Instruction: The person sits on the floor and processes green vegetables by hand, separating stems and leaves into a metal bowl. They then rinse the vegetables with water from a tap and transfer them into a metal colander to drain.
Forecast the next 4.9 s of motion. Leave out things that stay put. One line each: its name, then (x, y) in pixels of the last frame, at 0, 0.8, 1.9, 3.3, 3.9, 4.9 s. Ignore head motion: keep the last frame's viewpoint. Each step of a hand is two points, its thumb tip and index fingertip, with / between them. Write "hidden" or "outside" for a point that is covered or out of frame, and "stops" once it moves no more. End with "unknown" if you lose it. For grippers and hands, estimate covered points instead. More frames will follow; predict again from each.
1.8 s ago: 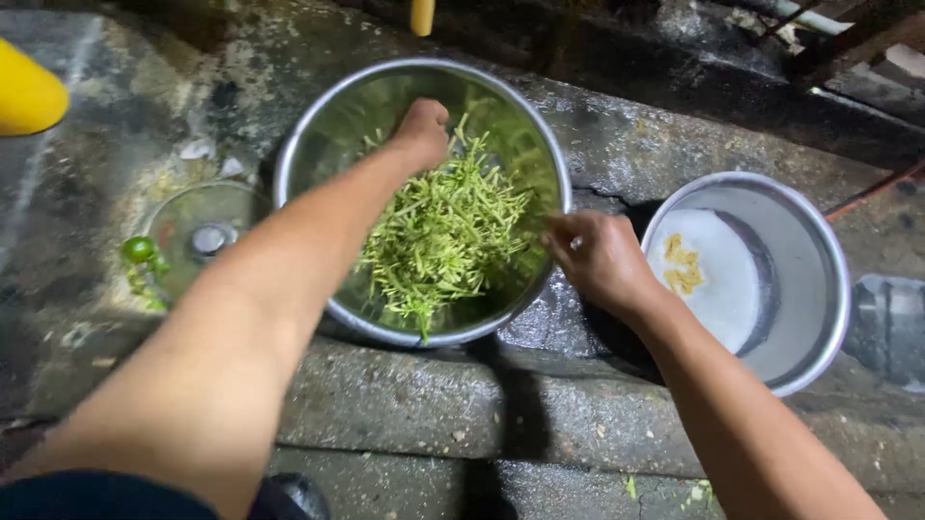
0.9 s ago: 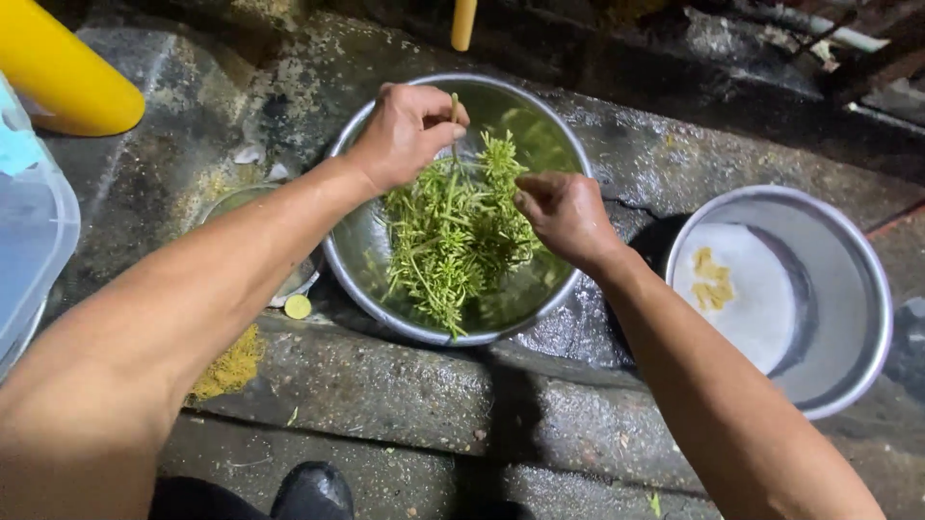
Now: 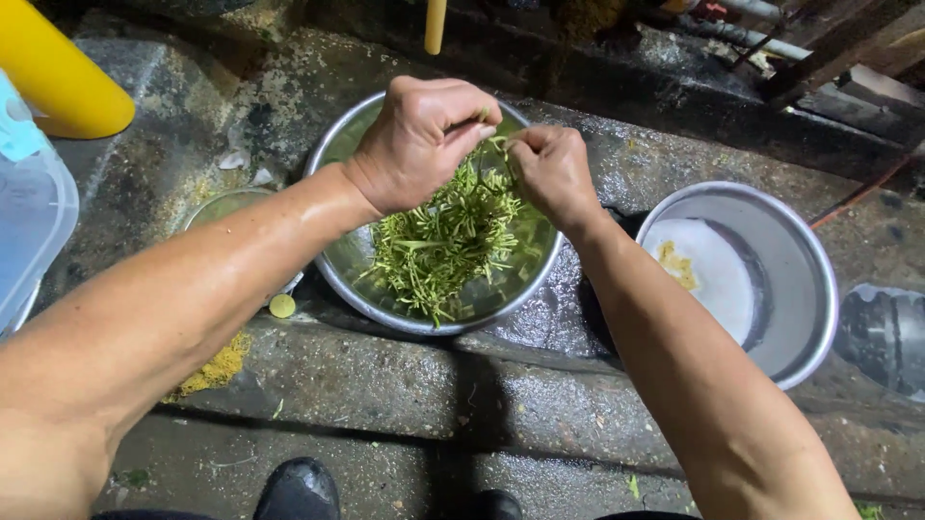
long green vegetable stem: (494, 139) (481, 112) (411, 102) (434, 128) (420, 126) (464, 135)
left hand: (489, 121)/(500, 128) (496, 68)/(496, 74) (428, 132)/(426, 142) (459, 145)/(459, 146) (430, 167)/(437, 165) (492, 136)/(481, 147)
right hand: (515, 145)/(498, 160) (478, 154)/(473, 163) (512, 163)/(507, 182) (480, 175)/(471, 200) (475, 175)/(477, 144) (494, 141)/(485, 154)

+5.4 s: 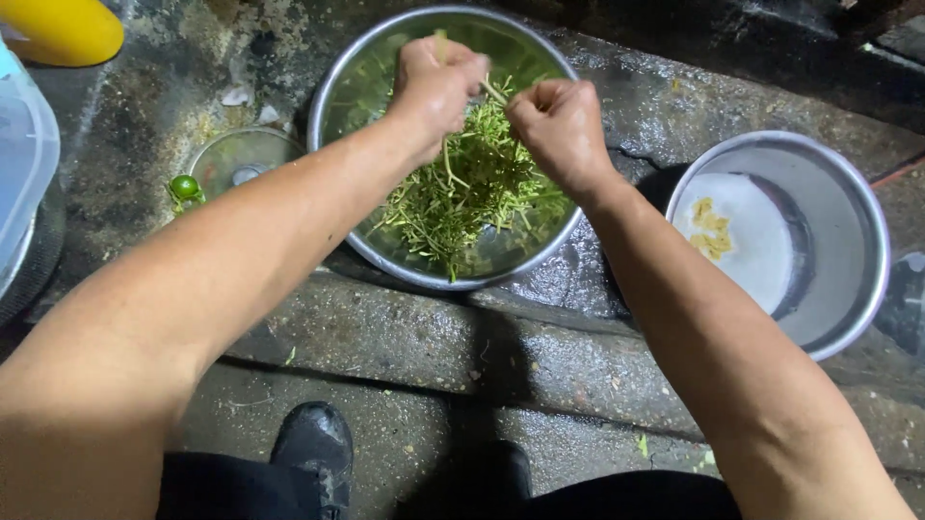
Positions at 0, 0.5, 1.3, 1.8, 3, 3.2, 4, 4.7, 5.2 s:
long green vegetable stem: (488, 92) (445, 131) (472, 113) (480, 102) hidden hidden hidden hidden hidden
left hand: (481, 68)/(479, 64) (437, 51)/(458, 77) (451, 97)/(447, 101) (453, 117)/(454, 129) (431, 118)/(452, 109) (420, 125)/(432, 130) (471, 111)/(473, 114) (478, 163)/(477, 158) (470, 94)/(475, 87)
right hand: (514, 106)/(508, 128) (484, 129)/(494, 115) (501, 128)/(491, 148) (563, 87)/(546, 96) (501, 179)/(504, 146) (501, 215)/(492, 190) (549, 85)/(540, 75) (589, 91)/(571, 85) (480, 138)/(475, 105)

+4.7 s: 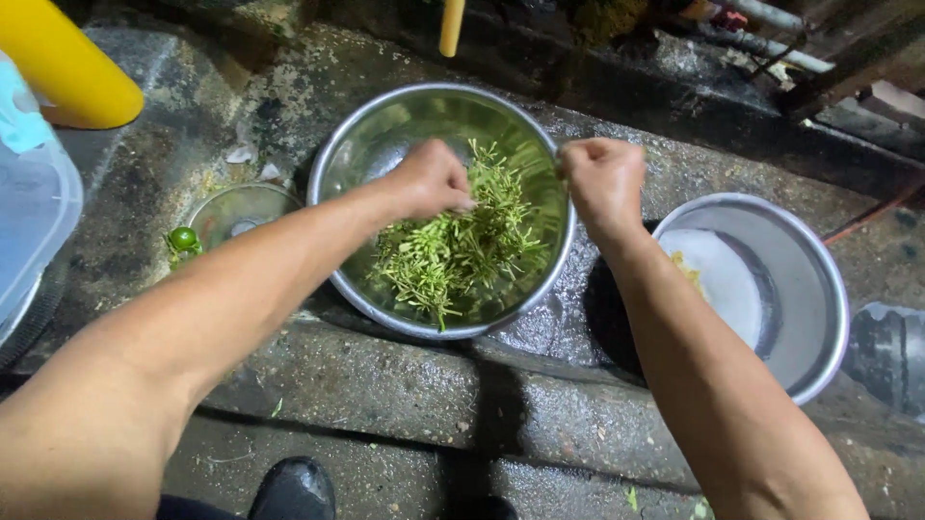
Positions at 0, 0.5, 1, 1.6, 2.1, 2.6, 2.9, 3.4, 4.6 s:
pile of green vegetable shoots: (460, 238) (460, 238) (460, 238) (460, 238) (460, 238) (460, 238) (457, 224) (450, 190) (437, 224)
small green vegetable sprig: hidden (468, 134) (471, 128) (458, 117) (465, 123) hidden hidden hidden hidden
left hand: (467, 218)/(466, 214) (460, 160)/(465, 154) (462, 151)/(462, 148) (463, 149)/(462, 147) (480, 135)/(470, 142) (427, 197)/(372, 168) (464, 236)/(415, 231) (450, 168)/(416, 133) (399, 175)/(431, 138)
right hand: (566, 158)/(550, 153) (469, 198)/(465, 168) (479, 197)/(478, 175) (510, 182)/(500, 185) (484, 161)/(472, 179) (495, 205)/(518, 187) (466, 231)/(504, 212) (503, 175)/(510, 184) (485, 209)/(487, 153)

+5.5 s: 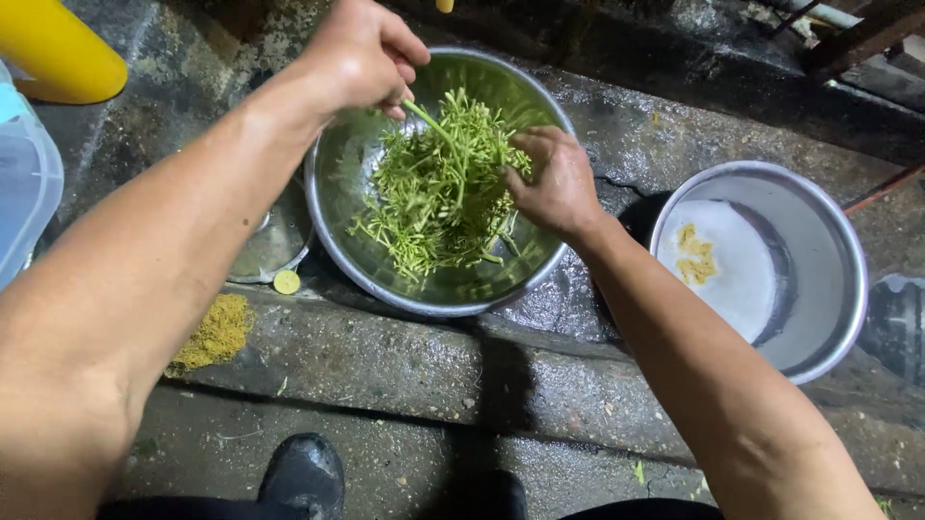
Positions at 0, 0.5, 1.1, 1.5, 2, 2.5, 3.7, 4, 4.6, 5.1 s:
long green vegetable stem: (438, 133) (457, 139) (493, 155) (464, 142) (493, 141) (445, 147) (505, 145) hidden hidden hidden
left hand: (393, 99)/(426, 59) (418, 135)/(439, 131) (470, 175)/(478, 175) (446, 153)/(452, 163) (479, 147)/(476, 166) (453, 128)/(455, 128) (498, 144)/(491, 148) (466, 200)/(474, 184) (472, 163)/(471, 160) (476, 172)/(478, 160)
right hand: (499, 171)/(510, 142) (488, 165)/(477, 174) (519, 153)/(505, 164) (500, 157)/(500, 119) (515, 135)/(497, 142) (505, 150)/(507, 131) (518, 154)/(528, 167) (520, 90)/(511, 103) (511, 193)/(512, 213) (489, 164)/(484, 144)

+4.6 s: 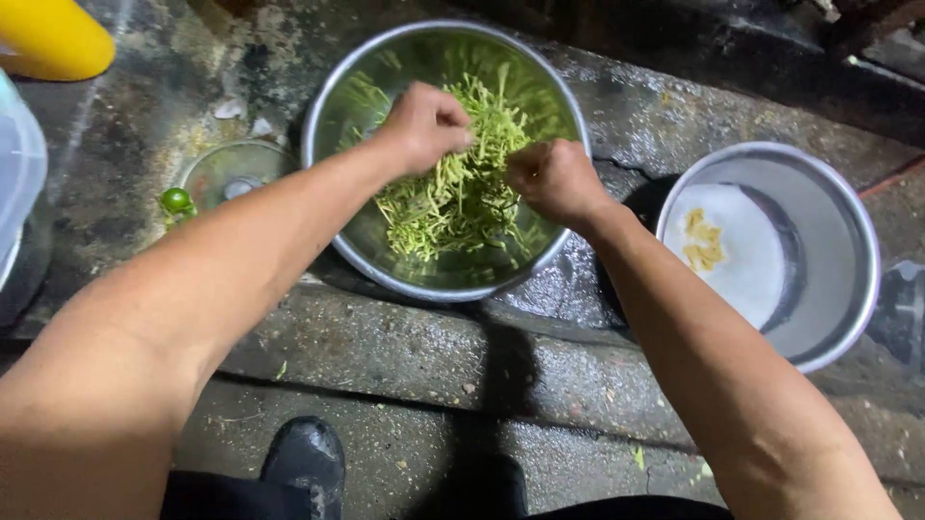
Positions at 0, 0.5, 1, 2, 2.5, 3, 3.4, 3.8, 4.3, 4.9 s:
pile of green vegetable shoots: (455, 181) (455, 181) (455, 181) (455, 181) (458, 109) (455, 113) (430, 136) (428, 178) stops
thin green vegetable stem: hidden hidden hidden hidden hidden hidden hidden (498, 124) (462, 143) (486, 134)
left hand: (471, 142)/(471, 139) (474, 151)/(478, 138) (445, 179)/(453, 168) (434, 159)/(383, 94) (436, 152)/(428, 121) (429, 98)/(421, 63) (412, 120)/(411, 58) (412, 136)/(410, 71) (436, 136)/(428, 71) (463, 166)/(465, 150)
right hand: (511, 173)/(512, 194) (489, 143)/(483, 122) (491, 156)/(482, 141) (499, 161)/(534, 124) (498, 157)/(503, 160) (525, 120)/(519, 135) (528, 119)/(525, 117) (521, 147)/(511, 109) (475, 163)/(465, 141) (494, 136)/(493, 132)

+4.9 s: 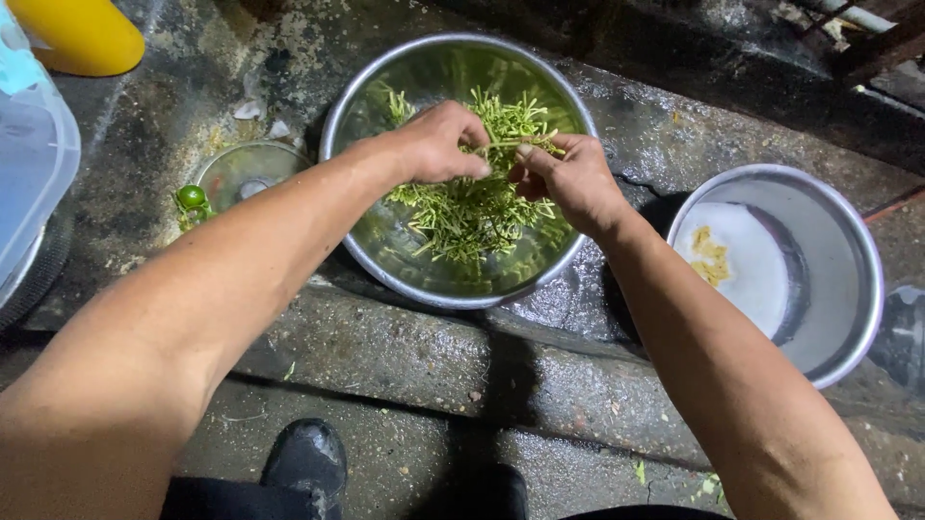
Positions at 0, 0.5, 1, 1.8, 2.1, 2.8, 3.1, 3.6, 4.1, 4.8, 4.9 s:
pile of green vegetable shoots: (474, 191) (474, 191) (474, 191) (474, 191) (474, 191) (474, 191) (480, 150) (489, 133) (471, 164) (463, 182) (463, 182)
left hand: (483, 176)/(484, 160) (466, 161)/(454, 173) (502, 186)/(493, 208) (486, 144)/(494, 133) (496, 155)/(498, 150) (440, 150)/(433, 109) (470, 165)/(406, 153) (447, 125)/(438, 97) (446, 142)/(457, 104) (418, 194)/(447, 172) (409, 196)/(448, 176)
right hand: (514, 148)/(513, 144) (514, 154)/(500, 149) (554, 132)/(548, 149) (505, 178)/(501, 198) (525, 166)/(535, 184) (525, 158)/(528, 153) (492, 183)/(548, 160) (518, 178)/(525, 177) (515, 166)/(537, 107) (504, 162)/(494, 153) (509, 168)/(508, 159)

